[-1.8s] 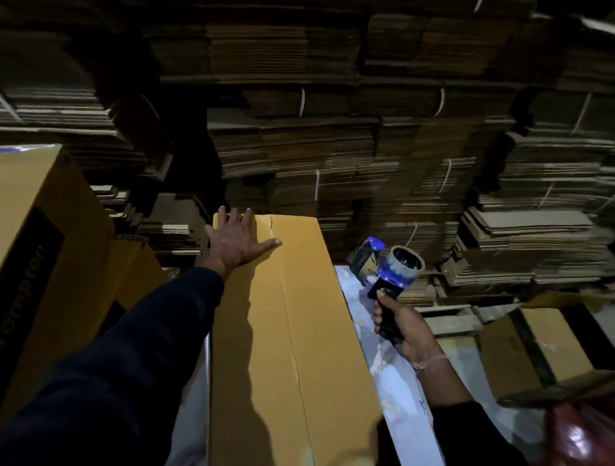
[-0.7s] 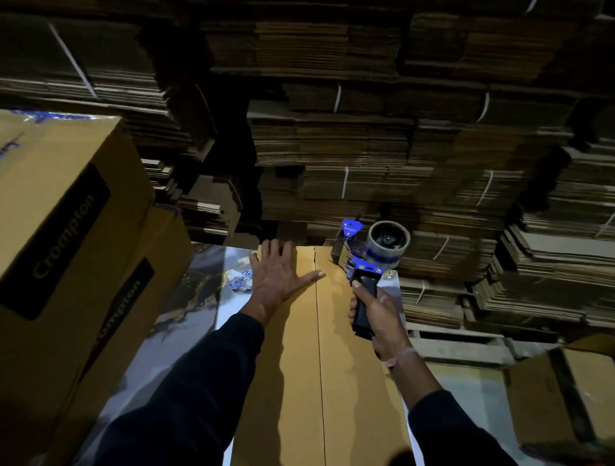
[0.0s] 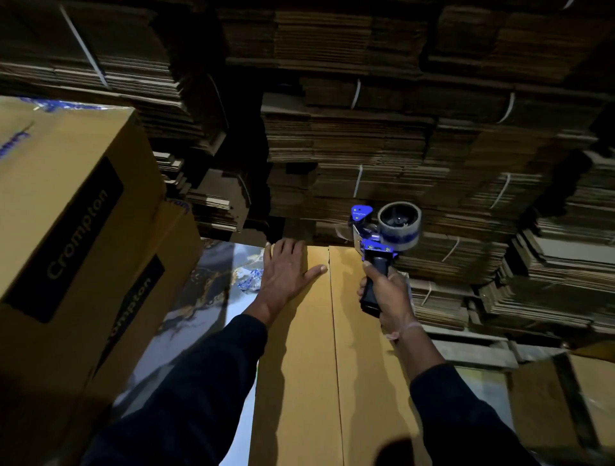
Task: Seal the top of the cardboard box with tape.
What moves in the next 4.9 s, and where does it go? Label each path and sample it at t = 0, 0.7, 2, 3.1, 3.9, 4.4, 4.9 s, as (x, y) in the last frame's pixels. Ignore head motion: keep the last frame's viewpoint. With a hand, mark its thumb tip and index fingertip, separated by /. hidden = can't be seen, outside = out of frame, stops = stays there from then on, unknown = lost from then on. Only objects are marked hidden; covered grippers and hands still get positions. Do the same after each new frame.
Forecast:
long brown cardboard box: (336, 365) (333, 350) (330, 350) (331, 351) (332, 347) (325, 329) (327, 326)
blue tape dispenser with tape roll: (381, 243) (353, 219) (337, 226) (345, 262) (347, 258) (322, 235) (326, 234)
left hand: (324, 264)/(304, 242) (329, 254)/(318, 223) (313, 244)/(316, 236) (311, 242)/(320, 240) (319, 237)/(321, 238) (293, 225)/(289, 233) (304, 228)/(302, 230)
right hand: (366, 265)/(364, 270) (346, 248)/(358, 247) (333, 256)/(332, 259) (336, 302)/(333, 291) (335, 296)/(342, 282) (321, 275)/(319, 268) (323, 268)/(324, 277)

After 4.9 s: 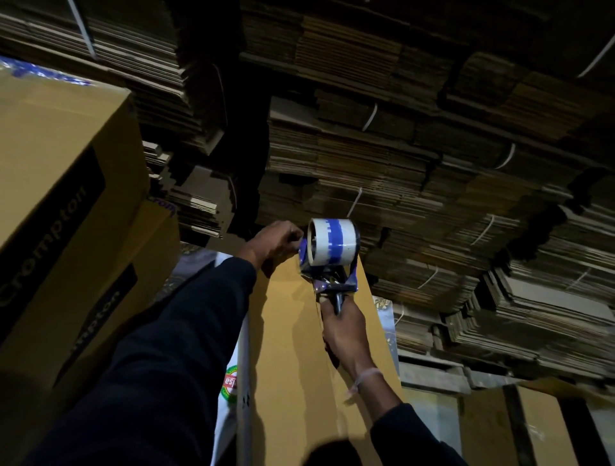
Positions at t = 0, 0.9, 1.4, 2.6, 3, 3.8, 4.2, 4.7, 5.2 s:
long brown cardboard box: (317, 360) (321, 360) (324, 368) (324, 392) (326, 403) (330, 414) (323, 409) (327, 414) (327, 417)
blue tape dispenser with tape roll: (331, 263) (343, 310) (345, 333) (358, 411) (356, 413) (355, 419) (352, 432) outside outside
left hand: (302, 249)/(300, 252) (318, 249)/(297, 253) (318, 249)/(294, 258) (315, 292)/(320, 267) (322, 353)/(339, 320) (336, 397)/(341, 332) (323, 380)/(335, 332) (332, 371)/(339, 339) (326, 428)/(340, 385)
right hand: (324, 300)/(324, 309) (340, 355)/(341, 356) (346, 384)/(347, 381) outside/(363, 453) outside/(357, 459) outside outside outside outside

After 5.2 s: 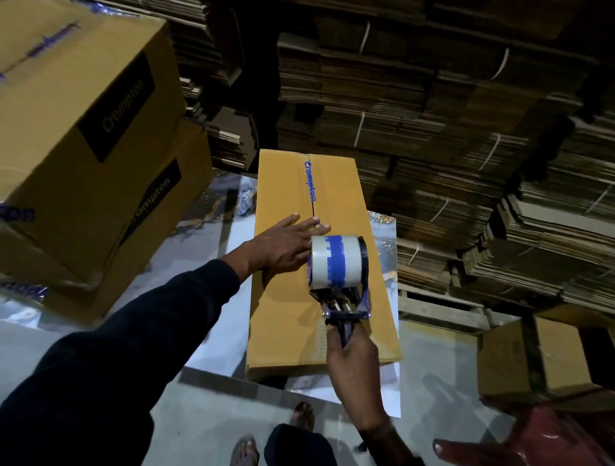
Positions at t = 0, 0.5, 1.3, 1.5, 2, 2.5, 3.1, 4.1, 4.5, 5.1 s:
long brown cardboard box: (317, 252) (311, 233) (311, 234) (313, 237) (310, 240) (312, 250) (313, 253) (317, 248) (316, 247) (312, 242)
blue tape dispenser with tape roll: (340, 283) (325, 251) (341, 329) (342, 327) (338, 321) (338, 336) (338, 337) (347, 426) (332, 387) (332, 365)
left hand: (314, 252)/(329, 237) (301, 244)/(311, 226) (311, 238)/(323, 223) (315, 272)/(336, 256) (309, 294)/(324, 278) (307, 313)/(334, 277) (285, 360)/(322, 303) (300, 336)/(336, 298) (297, 332)/(334, 294) (279, 327)/(331, 283)
right hand: (331, 329)/(333, 336) (320, 293)/(323, 302) (326, 379)/(328, 372) (326, 378)/(327, 378) (323, 363)/(328, 391) (323, 384)/(327, 407) (327, 388)/(325, 403) outside (313, 425)/(318, 430) (312, 393)/(317, 386)

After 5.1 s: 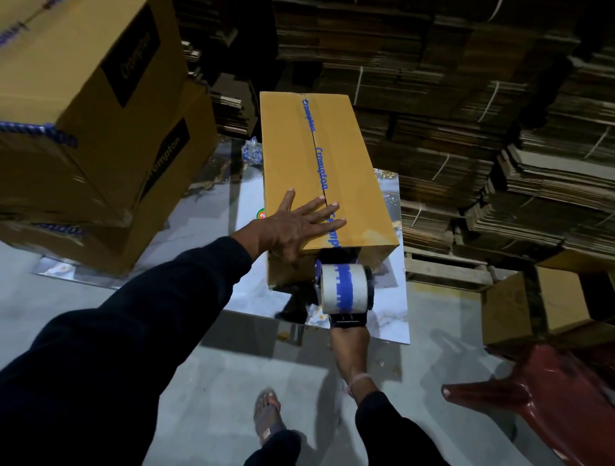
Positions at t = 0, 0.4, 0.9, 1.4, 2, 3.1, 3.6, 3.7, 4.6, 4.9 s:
long brown cardboard box: (320, 181) (317, 177) (310, 170) (306, 166) stops
blue tape dispenser with tape roll: (345, 295) (346, 283) (345, 266) (348, 261) (353, 269) (373, 288) (367, 285) stops
left hand: (295, 261)/(340, 217) (295, 257)/(340, 211) (298, 253)/(341, 203) (301, 243)/(342, 197) (307, 242)/(343, 194) (341, 227)/(345, 190) (337, 227)/(344, 189) (336, 229)/(344, 189) (325, 233)/(342, 188) (322, 233)/(343, 188)
right hand: (329, 318)/(332, 315) (342, 312)/(346, 309) (349, 293)/(357, 300) (357, 283)/(365, 287) (376, 292)/(380, 297) (347, 315)/(365, 324) (341, 301)/(343, 310) (337, 301)/(341, 312) (359, 273)/(376, 247) (356, 276)/(378, 245)

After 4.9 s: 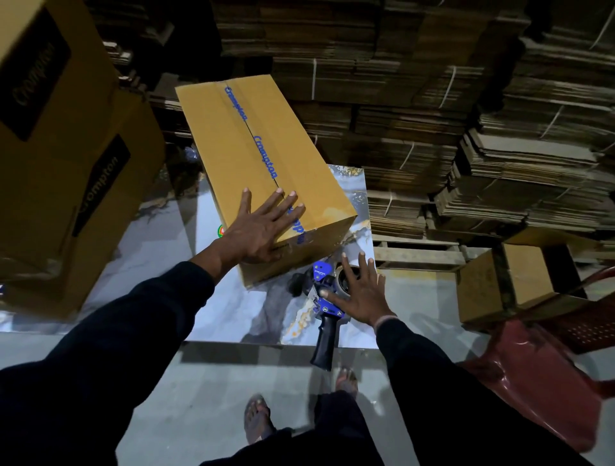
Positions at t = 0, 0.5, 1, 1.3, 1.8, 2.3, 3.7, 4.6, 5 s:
long brown cardboard box: (263, 173) (265, 172) (265, 172) (265, 172) (265, 172) (265, 172) (265, 172) (263, 168) (261, 159)
left hand: (284, 252)/(300, 203) (281, 254)/(287, 197) (285, 247)/(288, 201) (288, 228)/(276, 198) (252, 171)/(238, 153) (237, 145)/(227, 128) (236, 149)/(225, 135) (246, 192)/(227, 178) (273, 183)/(248, 166)
right hand: (325, 292)/(345, 255) (279, 214)/(289, 181) (280, 240)/(285, 197) (290, 233)/(286, 196) (259, 179)/(261, 154) (219, 103)/(221, 85) (269, 212)/(274, 188) (303, 183)/(339, 172) (313, 163)/(342, 151)

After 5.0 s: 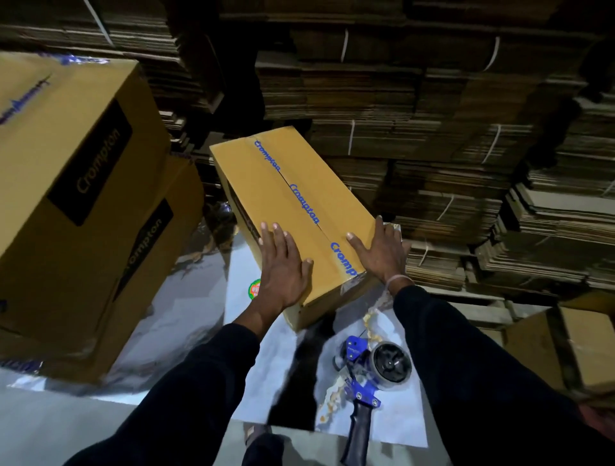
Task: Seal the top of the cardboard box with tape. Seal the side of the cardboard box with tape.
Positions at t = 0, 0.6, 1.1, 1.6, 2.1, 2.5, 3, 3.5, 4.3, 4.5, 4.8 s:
long brown cardboard box: (296, 219) (298, 214) (299, 206) (302, 212) (305, 213) (306, 213) (296, 210) (292, 205) stops
blue tape dispenser with tape roll: (371, 380) (371, 380) (371, 380) (371, 384) (396, 372) (441, 321) (448, 267) (429, 263) (419, 266) (422, 267) (432, 269)
left hand: (308, 255)/(284, 234) (315, 244)/(308, 225) (338, 273)/(337, 248) (336, 284)/(337, 260) (326, 278)/(335, 258) (343, 265)/(352, 256) (375, 236)/(383, 218) (389, 229)/(402, 210) (401, 230)/(408, 231) (406, 227)/(408, 233) (409, 230)/(416, 231)
right hand: (350, 233)/(380, 218) (360, 220)/(384, 205) (399, 362)/(412, 364) (348, 414)/(352, 426) (375, 398)/(381, 407) (415, 347)/(414, 350) (418, 285)/(418, 283) (400, 279)/(393, 283) (386, 277)/(381, 278) (389, 279)/(385, 280) (397, 279)/(392, 281)

